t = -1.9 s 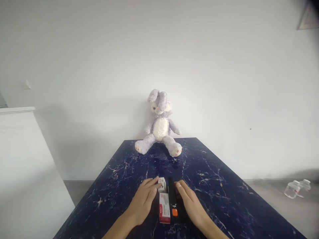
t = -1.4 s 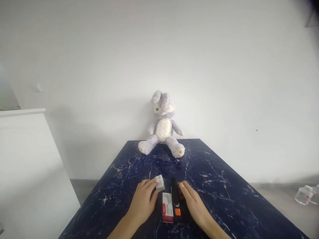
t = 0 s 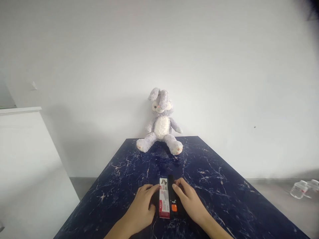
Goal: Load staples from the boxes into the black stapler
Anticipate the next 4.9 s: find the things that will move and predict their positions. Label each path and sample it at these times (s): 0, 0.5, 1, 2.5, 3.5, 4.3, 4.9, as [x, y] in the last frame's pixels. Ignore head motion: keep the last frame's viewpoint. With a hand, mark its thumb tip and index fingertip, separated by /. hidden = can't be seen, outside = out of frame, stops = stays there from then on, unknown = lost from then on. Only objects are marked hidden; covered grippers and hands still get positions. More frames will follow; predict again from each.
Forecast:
black stapler with orange button: [172, 195] [172, 195] [189, 178] [222, 167] stops
small white box with black picture: [163, 183] [164, 183] [179, 171] [206, 162] stops
red and white staple box: [164, 201] [165, 201] [184, 183] [215, 170] stops
left hand: [150, 204]/[160, 184] [161, 221]/[160, 185] [187, 198]/[185, 179] [180, 184]/[187, 183] stops
right hand: [175, 183]/[178, 192] [175, 184]/[177, 191] [190, 173]/[190, 174] [185, 182]/[179, 173] stops

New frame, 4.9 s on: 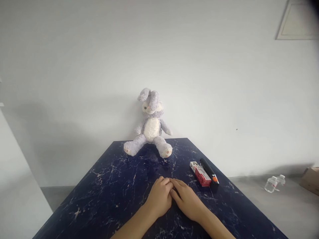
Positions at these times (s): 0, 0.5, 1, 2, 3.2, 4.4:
black stapler with orange button: [209, 173] [209, 173] [202, 167] [103, 189] [107, 188] [110, 192]
small white box with black picture: [194, 166] [194, 166] [190, 165] [110, 178] [114, 178] [114, 178]
red and white staple box: [203, 174] [203, 174] [197, 172] [104, 189] [96, 187] [100, 190]
left hand: [169, 191]/[175, 191] [165, 186]/[172, 186] unknown
right hand: [173, 189]/[167, 180] [211, 166]/[215, 161] [203, 170]/[202, 167] [115, 185]/[117, 181] [118, 176]/[122, 169] [133, 175]/[129, 175]

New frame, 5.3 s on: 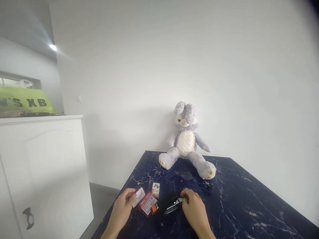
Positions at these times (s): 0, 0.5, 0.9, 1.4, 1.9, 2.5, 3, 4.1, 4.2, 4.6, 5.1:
black stapler with orange button: [166, 205] [166, 205] [169, 204] [172, 204] [172, 204] [172, 204] [172, 204] [168, 206] [167, 206] [166, 206] [170, 210]
red and white staple box: [139, 197] [140, 189] [151, 199] [143, 199] [176, 230] [174, 224] [171, 222] [137, 194] [139, 206] [134, 203] [134, 203]
red and white staple box: [148, 204] [148, 204] [148, 204] [148, 204] [148, 204] [148, 204] [148, 204] [148, 204] [148, 204] [155, 203] [156, 209]
left hand: [136, 193]/[136, 192] [138, 193]/[138, 186] [144, 196]/[146, 193] [145, 200]/[147, 193] outside/[173, 223] [165, 217]/[165, 215] [164, 218]/[163, 216] [145, 197]/[142, 189] [145, 201]/[144, 195] [159, 221]/[158, 203] [158, 217]/[153, 217]
right hand: [188, 200]/[181, 199] [186, 201]/[179, 201] [186, 191]/[184, 188] [192, 211]/[191, 205] [186, 217]/[184, 214] [198, 208]/[193, 207] [186, 216]/[186, 218] [188, 202]/[188, 193] [186, 201]/[186, 190] [178, 215]/[175, 193] [180, 208]/[180, 191]

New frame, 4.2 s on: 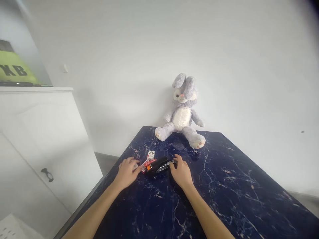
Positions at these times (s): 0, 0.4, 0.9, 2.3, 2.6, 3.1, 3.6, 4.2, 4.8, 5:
black stapler with orange button: [159, 166] [158, 166] [161, 169] [160, 171] [155, 172] [154, 173] [159, 169] [191, 216] [192, 191] [198, 194]
small white box with black picture: [151, 155] [151, 155] [151, 155] [151, 155] [151, 155] [151, 155] [151, 155] [161, 162] [178, 179] [177, 172]
red and white staple box: [136, 166] [131, 164] [131, 164] [145, 161] [142, 160] [141, 161] [150, 167] [159, 190] [174, 229] [174, 229]
red and white staple box: [146, 165] [149, 164] [149, 167] [145, 166] [145, 166] [145, 166] [150, 178] [155, 187] [184, 197] [180, 183]
left hand: [141, 163]/[139, 159] [152, 175]/[151, 164] [151, 172]/[146, 173] [141, 161]/[143, 160] [143, 162]/[145, 157] [144, 165]/[144, 157] [152, 179]/[156, 173] [162, 168]/[165, 165] [189, 205]/[186, 178] [191, 215]/[189, 195]
right hand: [175, 163]/[176, 155] [167, 172]/[167, 157] [169, 167]/[171, 156] [168, 174]/[167, 156] [163, 184]/[157, 161] [161, 186]/[154, 164] [159, 182]/[156, 165] [198, 230]/[192, 198] [197, 186]/[186, 177] [204, 196]/[200, 192]

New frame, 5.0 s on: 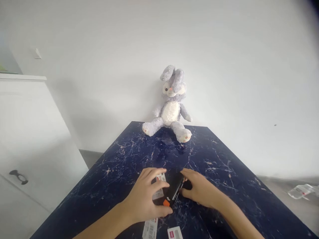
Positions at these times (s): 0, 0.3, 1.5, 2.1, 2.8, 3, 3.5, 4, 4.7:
black stapler with orange button: [173, 189] [172, 181] [170, 176] [170, 180] [171, 179] [179, 177] stops
red and white staple box: [150, 228] [150, 228] [150, 228] [141, 230] [160, 204] [163, 197] [170, 189] [160, 181] [157, 181]
red and white staple box: [175, 234] [175, 234] [166, 196] hidden hidden hidden [179, 228] stops
left hand: [169, 209]/[169, 189] [158, 184]/[161, 179] [152, 178]/[158, 175] [151, 176]/[157, 175] [153, 178]/[158, 178] [155, 181]/[162, 180] [160, 191]/[165, 180] [153, 175]/[156, 173] [150, 172]/[154, 171]
right hand: [184, 189]/[180, 185] [182, 190]/[182, 183] [173, 199]/[168, 183] outside/[143, 222] [159, 220]/[159, 208] [165, 203]/[161, 201] [178, 175]/[170, 178] [172, 180]/[170, 179] [167, 189]/[163, 179]

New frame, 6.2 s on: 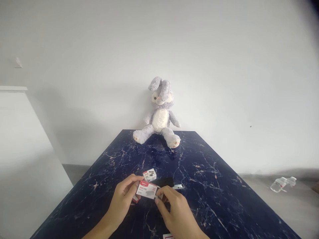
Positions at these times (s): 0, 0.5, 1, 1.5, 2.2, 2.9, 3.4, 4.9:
black stapler with orange button: [167, 184] [167, 184] [167, 184] [167, 184] [167, 184] [167, 184] [167, 184] [161, 186]
red and white staple box: [147, 190] [148, 188] [150, 188] [147, 186] [154, 192] [157, 223] stops
red and white staple box: [136, 199] [136, 199] [136, 199] [136, 199] [136, 199] [136, 199] [139, 202] [138, 208]
silver strip of staples: hidden [159, 189] [162, 183] [177, 188] hidden hidden hidden [193, 180]
left hand: [140, 181]/[144, 180] [140, 180]/[143, 179] [143, 182]/[147, 182] [141, 181]/[145, 180] [147, 190]/[148, 189] [132, 175]/[135, 176] [143, 194]/[139, 194] [145, 190]/[149, 190]
right hand: [159, 199]/[158, 202] [162, 194]/[163, 201] [167, 189]/[166, 195] [179, 177]/[177, 178] [165, 186]/[163, 196] [162, 191]/[158, 191] [161, 194]/[158, 200] [190, 174]/[191, 168]

